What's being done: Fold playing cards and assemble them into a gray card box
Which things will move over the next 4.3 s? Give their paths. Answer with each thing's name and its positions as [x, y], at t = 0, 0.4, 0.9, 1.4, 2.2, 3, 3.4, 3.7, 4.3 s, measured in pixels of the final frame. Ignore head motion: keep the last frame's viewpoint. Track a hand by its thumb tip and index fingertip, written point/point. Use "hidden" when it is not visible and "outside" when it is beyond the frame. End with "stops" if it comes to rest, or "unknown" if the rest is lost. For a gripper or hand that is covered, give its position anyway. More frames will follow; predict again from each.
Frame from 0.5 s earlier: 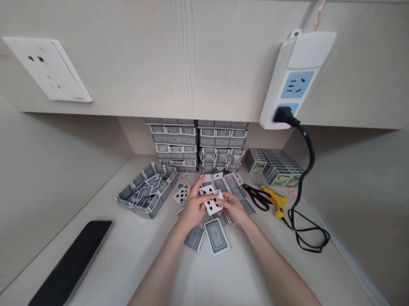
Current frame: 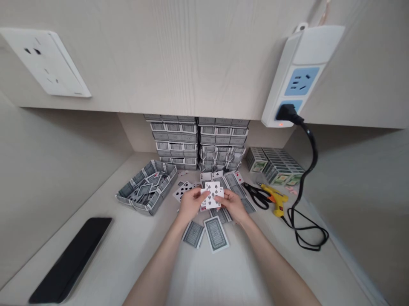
left hand: [209, 194]/[208, 194] [208, 194]/[207, 192] [208, 194]/[206, 192] [206, 192]/[207, 192] [206, 194]/[208, 190] [211, 195]/[209, 195] [210, 195]/[207, 197] [209, 193]/[205, 201] [208, 191]/[204, 207]

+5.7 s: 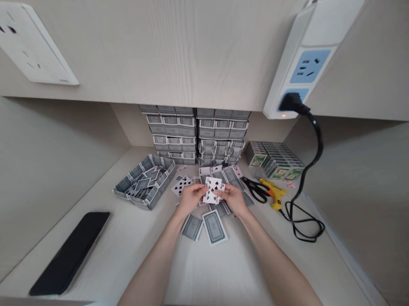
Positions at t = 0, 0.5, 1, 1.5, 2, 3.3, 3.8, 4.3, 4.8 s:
flat gray-backed playing card: [215, 227] [215, 227] [215, 227] [215, 227] [215, 227] [215, 227] [215, 227] [215, 227] [218, 243]
left hand: [209, 189]/[208, 190] [208, 190]/[208, 191] [208, 190]/[207, 192] [207, 189]/[205, 192] [214, 196]/[215, 199] [216, 196]/[214, 203] [214, 189]/[214, 193] [214, 190]/[211, 198] [211, 191]/[211, 197]
right hand: [216, 192]/[216, 189] [215, 195]/[215, 190] [214, 194]/[214, 190] [218, 189]/[216, 188] [220, 191]/[217, 189] [222, 191]/[220, 189] [226, 180]/[214, 185] [222, 184]/[212, 192] [217, 190]/[214, 195]

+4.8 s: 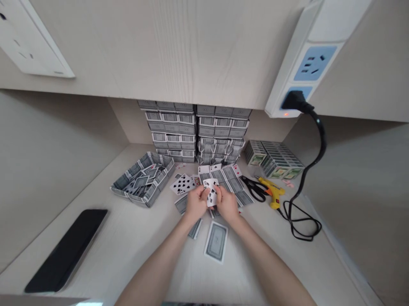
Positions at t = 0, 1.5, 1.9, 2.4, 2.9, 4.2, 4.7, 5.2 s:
flat gray-backed playing card: [217, 241] [220, 257] stops
left hand: [210, 190]/[210, 195] [205, 187]/[207, 182] [204, 187]/[207, 183] [204, 187]/[208, 184] [204, 187]/[207, 186] [206, 188]/[212, 190] [212, 188]/[212, 190] [211, 188]/[213, 187]
right hand: [216, 188]/[213, 194] [216, 187]/[213, 184] [216, 188]/[213, 185] [217, 188]/[214, 187] [218, 188]/[214, 187] [215, 188]/[220, 201] [215, 191]/[214, 201] [214, 188]/[209, 193]

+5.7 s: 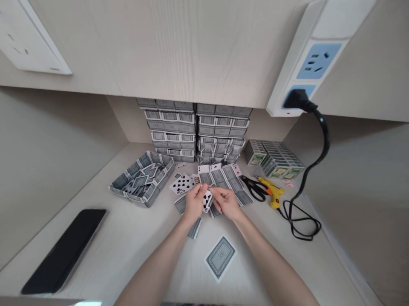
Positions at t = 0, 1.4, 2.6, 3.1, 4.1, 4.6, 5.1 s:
pair of playing cards with spade face: [207, 200] [208, 185] [208, 190] [208, 193] [211, 199] stops
left hand: [207, 186]/[210, 190] [209, 185]/[204, 186] [202, 186]/[205, 182] [203, 188]/[205, 187] [208, 189]/[210, 189] [208, 189]/[211, 195] [207, 187]/[208, 196]
right hand: [212, 191]/[206, 194] [219, 184]/[216, 187] [213, 188]/[214, 186] [213, 189]/[213, 187] [211, 189]/[209, 198] [213, 189]/[209, 195] [210, 193]/[204, 190]

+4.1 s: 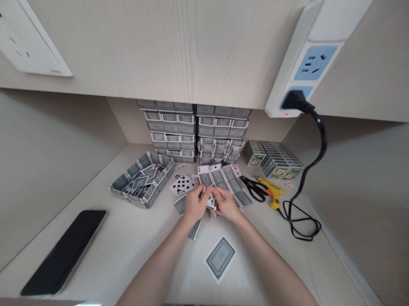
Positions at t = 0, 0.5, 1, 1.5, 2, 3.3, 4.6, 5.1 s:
pair of playing cards with spade face: [210, 199] [211, 198] [209, 197] [208, 189] [209, 189] [214, 185] [213, 190] [213, 192]
left hand: [207, 189]/[210, 189] [208, 189]/[211, 196] [207, 187]/[208, 196] [202, 185]/[203, 183] [201, 186]/[203, 178] [205, 186]/[202, 184] [209, 198]/[209, 198] [210, 198]/[211, 198]
right hand: [211, 189]/[209, 198] [212, 190]/[208, 195] [209, 193]/[204, 190] [208, 192]/[209, 188] [213, 190]/[209, 186] [223, 182]/[219, 182] [214, 187]/[212, 184] [214, 188]/[212, 188]

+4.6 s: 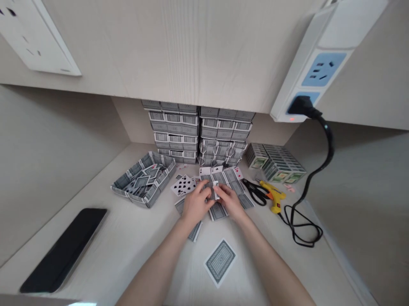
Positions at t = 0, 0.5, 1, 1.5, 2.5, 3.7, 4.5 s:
left hand: [211, 200]/[210, 200] [211, 200]/[213, 200] [212, 202]/[216, 199] [220, 204]/[219, 206] [213, 197]/[209, 178] [205, 199]/[212, 183] [204, 196]/[210, 181]

